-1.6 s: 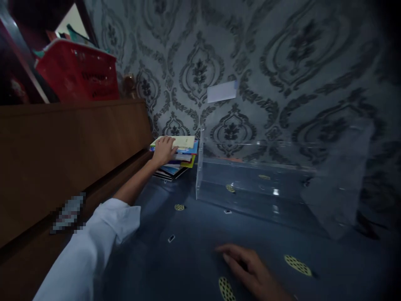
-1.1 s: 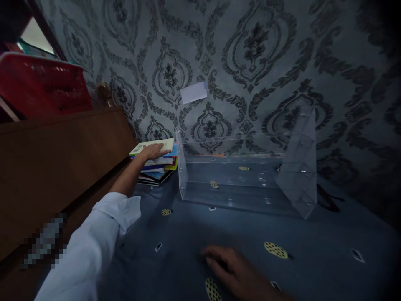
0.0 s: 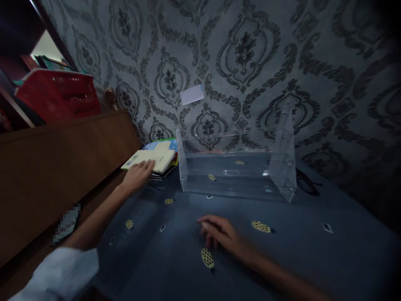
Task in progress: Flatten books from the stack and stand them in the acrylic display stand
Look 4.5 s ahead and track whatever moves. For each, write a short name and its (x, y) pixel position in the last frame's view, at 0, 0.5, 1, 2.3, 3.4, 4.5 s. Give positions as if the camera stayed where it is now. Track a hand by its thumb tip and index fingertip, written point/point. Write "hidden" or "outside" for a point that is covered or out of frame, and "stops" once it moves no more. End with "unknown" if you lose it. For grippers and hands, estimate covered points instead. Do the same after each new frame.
pale yellow booklet: (149, 161) (158, 228) (158, 228) (199, 271) (225, 268) (206, 246)
left hand: (148, 173)/(155, 165) (166, 178)/(168, 169) (165, 157)/(168, 146) (191, 226)/(193, 215) (206, 223)/(208, 214) (194, 212)/(199, 205)
right hand: (200, 222)/(195, 224) (192, 237)/(190, 217) (197, 242)/(189, 231) outside outside/(251, 294) outside

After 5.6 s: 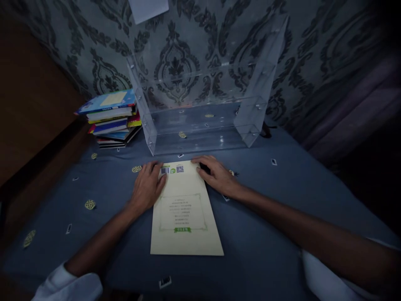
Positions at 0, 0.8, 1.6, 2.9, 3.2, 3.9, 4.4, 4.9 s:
pale yellow booklet: (182, 205) (182, 205) (182, 205) (182, 205) (182, 205) (167, 205) (159, 190) (159, 189)
left hand: (163, 174)/(163, 165) (164, 174)/(169, 168) (188, 169)/(201, 165) (199, 204)/(220, 199) (202, 219)/(222, 216) (197, 224)/(196, 226) (181, 203)/(185, 189) (182, 192)/(184, 176)
right hand: (198, 168)/(187, 163) (202, 170)/(191, 162) (205, 168)/(192, 159) (203, 170)/(192, 165) (202, 170)/(192, 164) (203, 172)/(194, 168) (203, 183)/(192, 178) (200, 186)/(191, 183)

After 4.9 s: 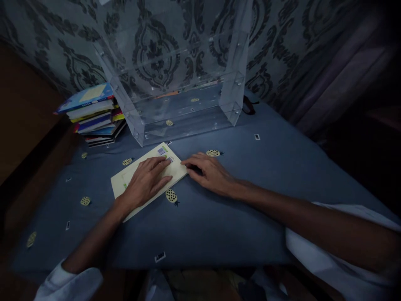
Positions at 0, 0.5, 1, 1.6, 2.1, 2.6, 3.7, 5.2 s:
pale yellow booklet: (148, 176) (156, 178) (161, 178) stops
left hand: (170, 177)/(172, 162) (173, 169)/(176, 153) (167, 173)/(171, 158) (135, 172)/(138, 162) (135, 173)/(138, 162) (126, 184)/(134, 171) (124, 221)/(132, 204) (189, 166)/(198, 161)
right hand: (187, 169)/(180, 167) (188, 167)/(182, 167) (187, 169)/(179, 158) (151, 178)/(143, 170) (168, 173)/(166, 156) (181, 172)/(178, 152) (179, 170)/(176, 154) (188, 145)/(178, 140)

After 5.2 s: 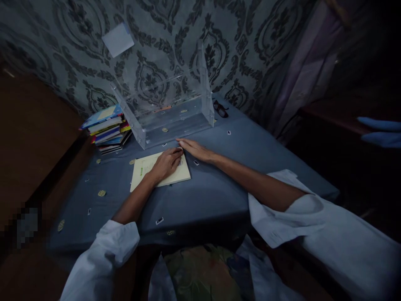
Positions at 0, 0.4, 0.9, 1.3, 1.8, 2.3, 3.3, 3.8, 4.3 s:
pale yellow booklet: (160, 168) (160, 168) (160, 168) (160, 168) (160, 168) (161, 168) (174, 164) stops
left hand: (180, 158)/(187, 154) (182, 174)/(191, 169) (181, 184)/(191, 176) (179, 183)/(189, 177) (157, 186)/(165, 177) (147, 174)/(151, 160) (158, 157)/(158, 151) (170, 147)/(174, 143) (178, 142)/(184, 139)
right hand: (177, 141)/(171, 140) (178, 143)/(172, 142) (178, 144)/(173, 144) (178, 144)/(173, 145) (178, 146)/(173, 146) (178, 151)/(176, 152) (187, 151)/(182, 154) (187, 152)/(183, 156) (187, 153)/(183, 157)

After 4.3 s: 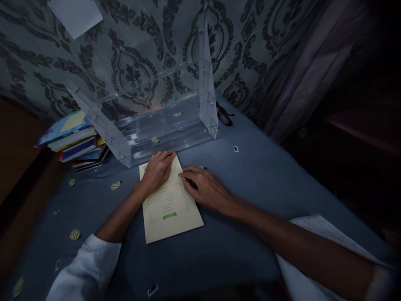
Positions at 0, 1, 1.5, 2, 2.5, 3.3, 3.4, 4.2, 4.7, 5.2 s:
left hand: (170, 162)/(178, 155) (182, 196)/(195, 187) (188, 229)/(204, 220) (164, 206)/(172, 194) (134, 177)/(142, 164) (135, 178)/(143, 167) (135, 178)/(144, 167) (139, 177)/(146, 169) (145, 178)/(149, 170) (146, 177)/(150, 168)
right hand: (184, 180)/(178, 184) (187, 171)/(178, 165) (186, 173)/(177, 168) (186, 176)/(178, 173) (151, 191)/(140, 188) (156, 253)/(140, 230) (164, 245)/(149, 219) (167, 169)/(163, 159) (172, 178)/(165, 165) (172, 178)/(166, 166)

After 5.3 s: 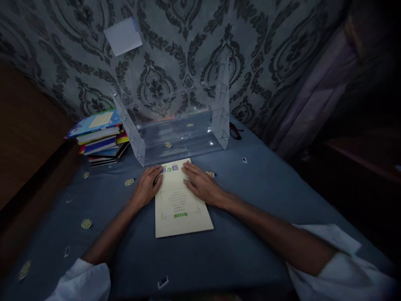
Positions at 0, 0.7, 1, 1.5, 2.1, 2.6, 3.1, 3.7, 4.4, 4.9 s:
left hand: (162, 175)/(165, 169) (181, 169)/(188, 162) (183, 168)/(193, 160) (182, 171)/(195, 163) (187, 181)/(199, 173) (192, 201)/(207, 196) (195, 231)/(212, 225) (180, 263)/(195, 239) (150, 264)/(158, 241) (147, 258)/(158, 237)
right hand: (184, 180)/(179, 169) (186, 179)/(179, 169) (188, 177)/(181, 167) (190, 181)/(184, 172) (189, 218)/(186, 193) (197, 235)/(190, 210) (209, 243)/(200, 238) (203, 258)/(185, 247) (161, 244)/(147, 238) (157, 198)/(149, 194)

